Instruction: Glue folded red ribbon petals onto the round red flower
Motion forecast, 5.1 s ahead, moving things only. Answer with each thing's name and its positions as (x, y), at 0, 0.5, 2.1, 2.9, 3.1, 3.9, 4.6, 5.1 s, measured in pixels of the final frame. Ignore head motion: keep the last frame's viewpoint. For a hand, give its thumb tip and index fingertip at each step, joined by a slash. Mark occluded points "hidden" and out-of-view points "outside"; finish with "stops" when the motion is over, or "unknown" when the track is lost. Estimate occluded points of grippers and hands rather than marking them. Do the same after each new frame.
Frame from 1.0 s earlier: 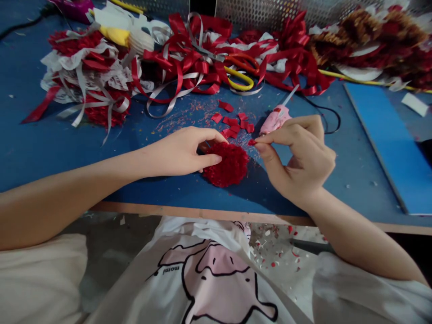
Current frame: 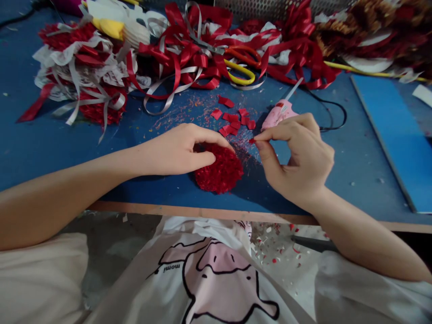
pink hot glue gun: (280, 115) (280, 115) (301, 94) (292, 103) (293, 103) (292, 102) (294, 101) (298, 101)
small red ribbon petal: (252, 140) (239, 152) (228, 140) (229, 141) stops
left hand: (217, 157)/(233, 153) (235, 152)/(236, 150) (228, 143)/(225, 142) stops
right hand: (261, 140)/(256, 143) (242, 153)/(235, 158) (280, 123)/(298, 111) (278, 127)/(302, 125) (278, 127)/(302, 126) (281, 127)/(304, 126) stops

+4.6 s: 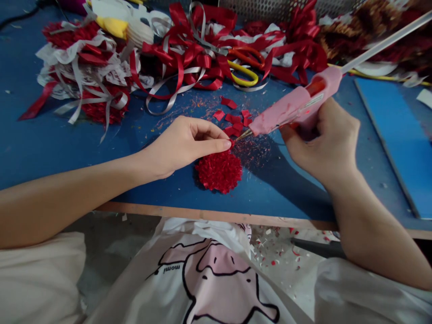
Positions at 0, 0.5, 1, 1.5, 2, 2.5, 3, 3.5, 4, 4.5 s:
round red ribbon flower: (219, 170) (219, 170) (219, 170) (219, 170) (219, 170) (219, 170) (219, 170) (219, 169) (229, 144) (234, 147)
pink hot glue gun: (298, 103) (302, 103) (302, 104) (306, 96) (295, 116) stops
small red ribbon petal: (232, 143) (233, 144) (232, 141) (234, 146) (240, 145) (247, 165) (248, 161) (267, 140) (250, 155) (257, 153)
left hand: (231, 144)/(227, 144) (232, 145)/(228, 145) (230, 142)/(227, 143) (234, 147)/(229, 147) (235, 149)/(239, 146) (238, 163)/(246, 160) (251, 160)/(226, 158) (220, 169)/(221, 151) (231, 140)/(220, 130) (237, 140)/(234, 130)
right hand: (286, 129)/(311, 129) (286, 128)/(310, 128) (286, 130)/(310, 129) (291, 123)/(318, 120) (277, 123)/(275, 124) (246, 166)/(243, 162) (246, 163)/(249, 158) (267, 139)/(266, 139) (255, 156)/(249, 152) (264, 153)/(255, 150)

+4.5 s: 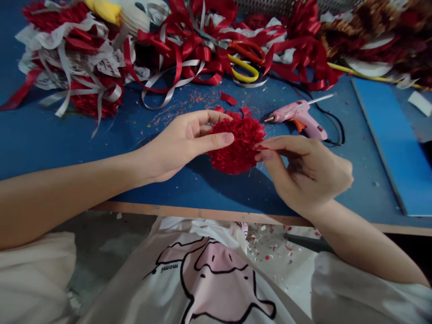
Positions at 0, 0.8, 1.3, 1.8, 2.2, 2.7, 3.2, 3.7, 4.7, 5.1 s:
round red ribbon flower: (236, 144) (234, 155) (234, 154) (233, 150) (223, 151) (199, 165) (204, 168) stops
pink hot glue gun: (295, 113) (295, 113) (295, 113) (295, 113) (295, 113) (292, 113) (307, 103) (293, 97) (263, 117) (264, 117)
small red ribbon petal: (259, 151) (244, 151) (244, 151) hidden hidden hidden hidden hidden hidden hidden
left hand: (237, 137)/(234, 127) (240, 147)/(233, 130) (240, 148)/(232, 128) (236, 140)/(233, 130) (234, 152)/(234, 130) (218, 155)/(218, 142) (215, 134)/(224, 113) (225, 179)/(235, 165) (225, 176)/(230, 161) (225, 176)/(230, 161)
right hand: (265, 151)/(257, 148) (252, 160)/(240, 157) (252, 157)/(239, 155) (271, 145)/(262, 137) (259, 147)/(250, 141) (295, 126)/(317, 124) (308, 119)/(329, 124) (287, 120)/(297, 111) (268, 132)/(269, 122) (273, 129)/(270, 123)

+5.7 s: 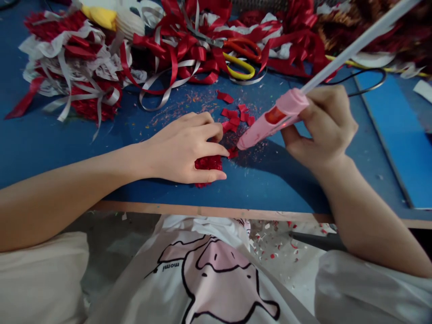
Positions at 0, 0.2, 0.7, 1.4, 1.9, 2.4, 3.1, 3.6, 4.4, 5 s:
pink hot glue gun: (275, 119) (276, 136) (301, 104) (282, 100) stops
small red ribbon petal: (233, 153) (233, 153) (232, 153) (234, 153) (234, 152) (233, 146) (235, 142) (236, 142) (241, 141) (241, 143)
left hand: (222, 173)/(228, 156) (223, 175)/(227, 156) (224, 173)/(226, 155) (227, 161)/(231, 154) (228, 158)/(230, 154) (228, 149)/(226, 149) (226, 140)/(225, 145) (229, 141)/(226, 147) (234, 148)/(234, 147) (234, 146)/(234, 146)
right hand: (284, 121)/(278, 104) (281, 126)/(274, 115) (283, 117)/(298, 86) (260, 132)/(253, 125) (242, 146)/(236, 147) (242, 141)/(238, 143) (243, 141)/(237, 144) (239, 144)/(237, 143) (246, 141)/(242, 141) (242, 145)/(238, 147)

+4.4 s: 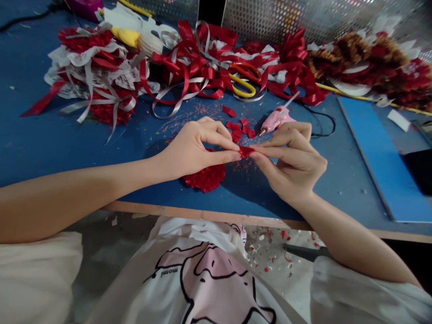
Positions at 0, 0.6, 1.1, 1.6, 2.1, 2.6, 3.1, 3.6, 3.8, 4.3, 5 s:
small red ribbon petal: (246, 151) (245, 152) (243, 151) (244, 155) (242, 160) (242, 159) (242, 164) (243, 160) (242, 159) (251, 150) (243, 147)
left hand: (239, 157)/(239, 156) (239, 155)/(239, 155) (234, 153)/(239, 154) (245, 158)/(243, 156) (240, 163)/(237, 163) (241, 164)/(236, 162) (241, 168)/(238, 165) (242, 164)/(242, 160) (242, 161)/(239, 159) (246, 151)/(231, 153) (240, 151)/(241, 149)
right hand: (250, 151)/(247, 151) (247, 154)/(242, 156) (245, 152)/(241, 154) (248, 155)/(241, 153) (239, 165)/(237, 156) (242, 161)/(241, 161) (241, 164)/(239, 163) (245, 159)/(240, 160) (240, 159)/(238, 158) (254, 149)/(255, 152) (246, 148)/(245, 150)

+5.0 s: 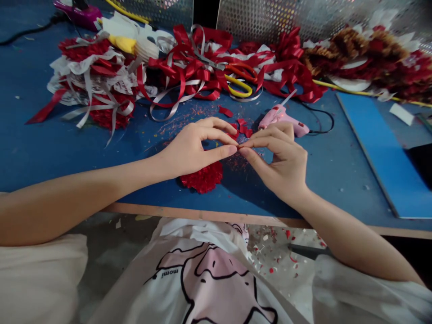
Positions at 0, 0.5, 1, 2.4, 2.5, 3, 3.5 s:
small red ribbon petal: (239, 147) (238, 149) (246, 143) (252, 138) (246, 142) (236, 155) (236, 153)
left hand: (236, 151)/(237, 148) (238, 150)/(232, 154) (231, 147)/(225, 147) (220, 129)/(219, 123) (227, 139)/(226, 135) (237, 159)/(232, 161) (233, 158)/(233, 157)
right hand: (242, 148)/(241, 150) (235, 155)/(236, 140) (247, 144)/(247, 148) (253, 140)/(251, 146) (249, 143)/(246, 149) (236, 160)/(231, 147) (240, 153)/(237, 155)

